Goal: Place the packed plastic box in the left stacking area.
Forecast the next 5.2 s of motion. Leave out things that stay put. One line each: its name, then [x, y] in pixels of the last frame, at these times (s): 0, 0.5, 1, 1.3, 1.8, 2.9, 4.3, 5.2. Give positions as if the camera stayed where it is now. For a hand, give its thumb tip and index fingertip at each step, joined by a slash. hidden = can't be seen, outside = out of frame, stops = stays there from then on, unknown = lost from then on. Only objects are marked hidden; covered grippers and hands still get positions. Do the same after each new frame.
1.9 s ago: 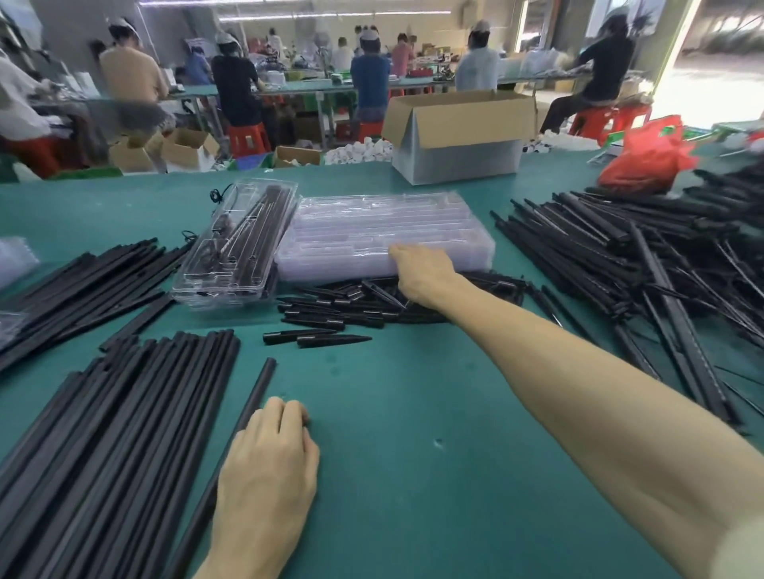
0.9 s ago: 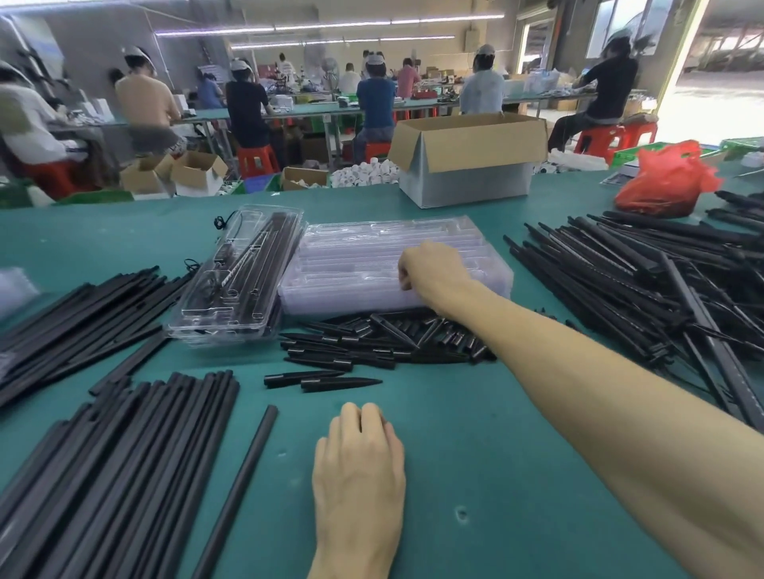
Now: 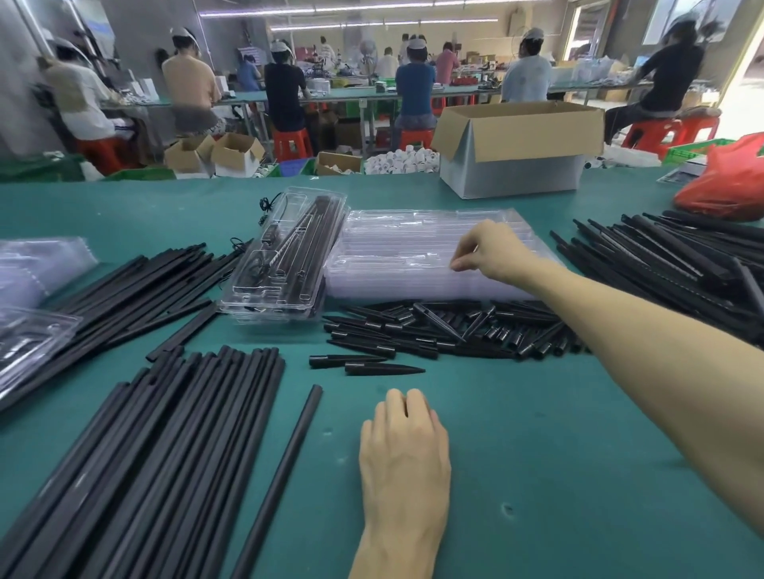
right hand: [453, 267]/[454, 264] [454, 267]/[456, 265] [480, 252]/[459, 257] [485, 240]/[461, 242] [465, 258]/[466, 258] [448, 267]/[444, 270] [453, 256]/[449, 267] [462, 230]/[451, 235]

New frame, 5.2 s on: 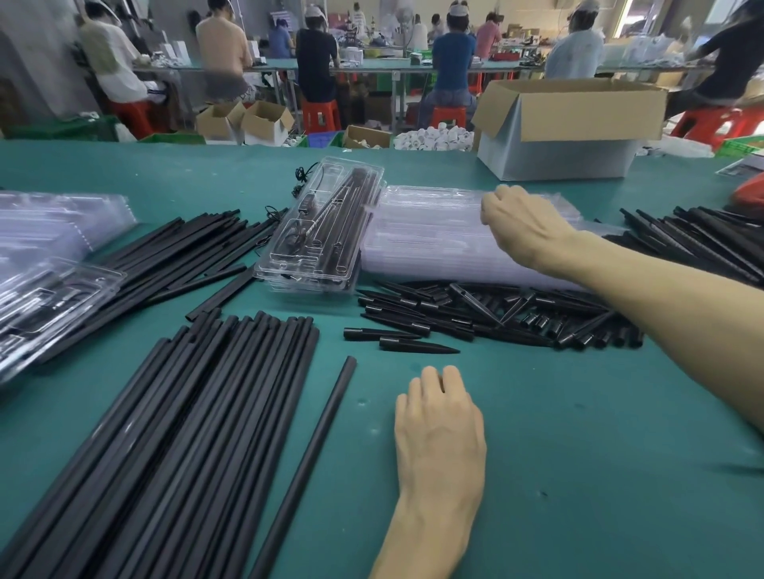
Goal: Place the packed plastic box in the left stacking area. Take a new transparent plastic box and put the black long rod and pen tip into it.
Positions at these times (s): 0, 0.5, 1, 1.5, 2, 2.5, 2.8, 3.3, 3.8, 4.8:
clear plastic clamshell box: hidden hidden hidden hidden [492, 205] [542, 323] [577, 363] [582, 387] [566, 409] [520, 411]
clear plastic clamshell boxes, thin nested bunch: [483, 215] [493, 167] [490, 222] [494, 223] [492, 195] [542, 319] [578, 355] [605, 367] [588, 382] [561, 412]
left hand: [463, 391]/[468, 391] [464, 393]/[468, 392] [460, 389]/[465, 386] [460, 393]/[466, 389] [453, 389]/[460, 384] [357, 352]/[391, 341] [392, 352]/[410, 344] [402, 368]/[396, 352] [374, 366]/[374, 383] [483, 406]/[447, 380]
right hand: [511, 210]/[498, 215] [538, 158]/[534, 163] [501, 219]/[503, 226] [488, 250]/[493, 237] [498, 211]/[499, 212] [560, 382]/[579, 391] [575, 460]/[609, 459] [633, 419]/[651, 421] [592, 436]/[614, 438] [602, 460]/[582, 458]

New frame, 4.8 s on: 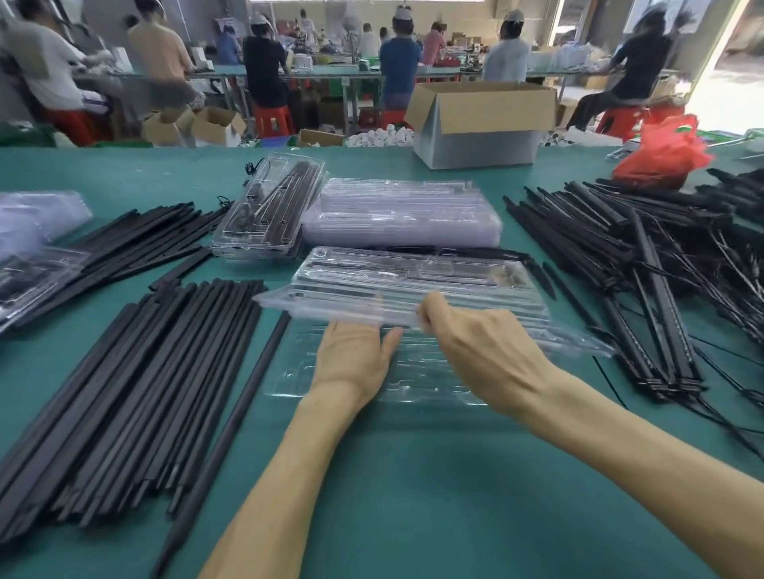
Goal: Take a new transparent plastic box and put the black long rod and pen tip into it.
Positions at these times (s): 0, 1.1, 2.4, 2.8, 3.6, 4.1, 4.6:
clear plastic clamshell box: [424, 328] [425, 340] [417, 342] [428, 340] [426, 375] stops
clear plastic clamshell boxes, thin nested bunch: [430, 304] [426, 160] [404, 202] stops
long black rod: [238, 418] [238, 418] [238, 418] [238, 418] [238, 418] [238, 418] [242, 376]
left hand: [393, 325]/[370, 315] [393, 334]/[372, 294] [391, 334]/[373, 295] [397, 337]/[383, 299] [317, 332]/[321, 326] [263, 362]/[250, 364] [248, 331]/[237, 351]
right hand: [458, 334]/[441, 329] [451, 170]/[443, 171] [399, 279]/[396, 250] [427, 349]/[438, 306] [428, 385]/[433, 334] stops

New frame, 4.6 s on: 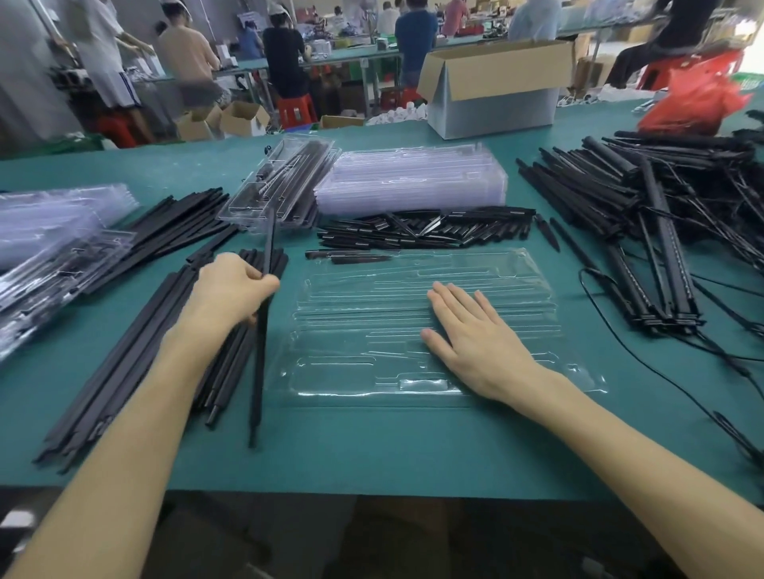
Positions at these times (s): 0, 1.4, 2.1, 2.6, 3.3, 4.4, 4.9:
long black rod: [263, 322] [419, 303] [423, 318] [424, 319] [423, 319] [417, 319] [417, 319]
left hand: [265, 283]/[257, 300] [388, 293]/[401, 307] [382, 318]/[387, 311] [382, 316]/[387, 314] [405, 302]/[403, 292] [427, 293]/[416, 263] [424, 294]/[414, 264]
right hand: [425, 327]/[431, 285] [464, 323]/[456, 291] [474, 326]/[464, 313] [476, 333]/[462, 317] [484, 343]/[469, 331] [447, 234]/[431, 223] [437, 219]/[424, 210]

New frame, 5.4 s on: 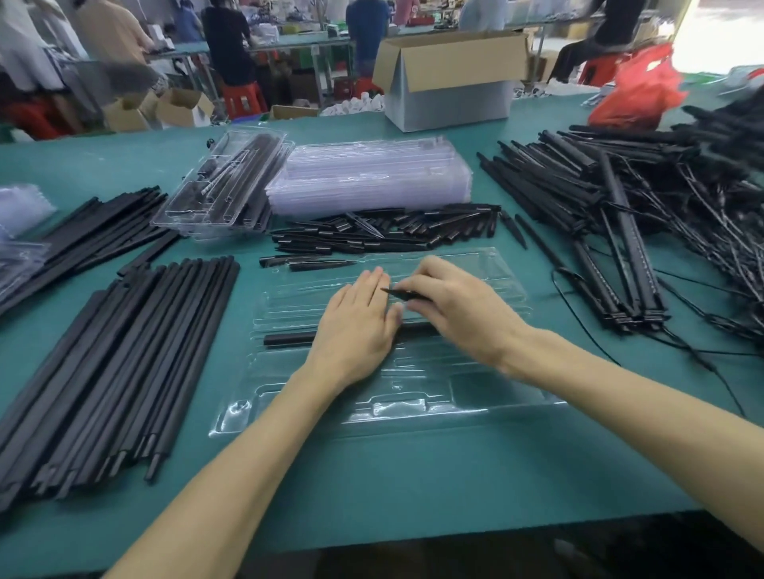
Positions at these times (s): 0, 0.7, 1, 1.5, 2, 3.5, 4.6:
black pointed pen tip: [406, 295] [419, 365] [425, 362] [459, 350] [455, 359] stops
black light strip with wire: hidden hidden hidden hidden [584, 164] [628, 34] [532, 8]
left hand: [396, 303]/[383, 269] [396, 304]/[384, 271] [398, 304]/[384, 275] [452, 280]/[442, 264] stops
right hand: [407, 302]/[397, 286] [426, 369]/[421, 355] [425, 382]/[420, 348] [475, 343]/[450, 339] [555, 157]/[554, 148] [666, 29]/[661, 38] [561, 21]/[563, 21]

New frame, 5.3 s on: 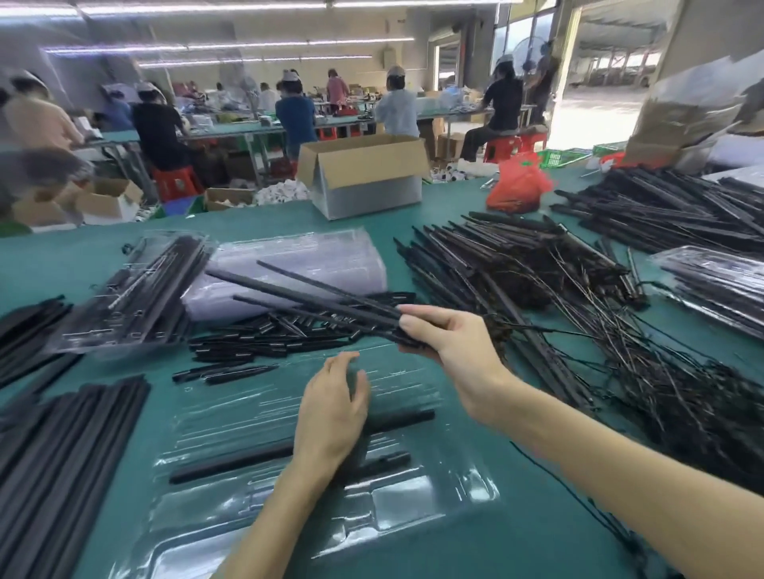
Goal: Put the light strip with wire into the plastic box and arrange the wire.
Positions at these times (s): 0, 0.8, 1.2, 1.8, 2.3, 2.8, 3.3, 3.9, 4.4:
black light strip with wire: [340, 304] [344, 379] [340, 357] [398, 404] [356, 375] [272, 347] [285, 359] [488, 317] [544, 354]
black light strip with wire: [531, 340] [531, 340] [531, 340] [531, 340] [522, 341] [559, 331] [550, 341] [545, 342] [546, 333]
left hand: [360, 370]/[357, 355] [361, 365]/[366, 370] [367, 355]/[374, 356] [435, 386]/[433, 406] [399, 366]/[388, 379] [308, 312]/[306, 324] [319, 337]/[320, 351] [496, 339]/[496, 340] [540, 362]/[527, 362]
right hand: [402, 325]/[397, 312] [464, 381]/[451, 372] [542, 386]/[555, 362] [544, 391]/[569, 365] [554, 389]/[571, 345] [577, 381]/[583, 386] [570, 382]/[573, 378] stops

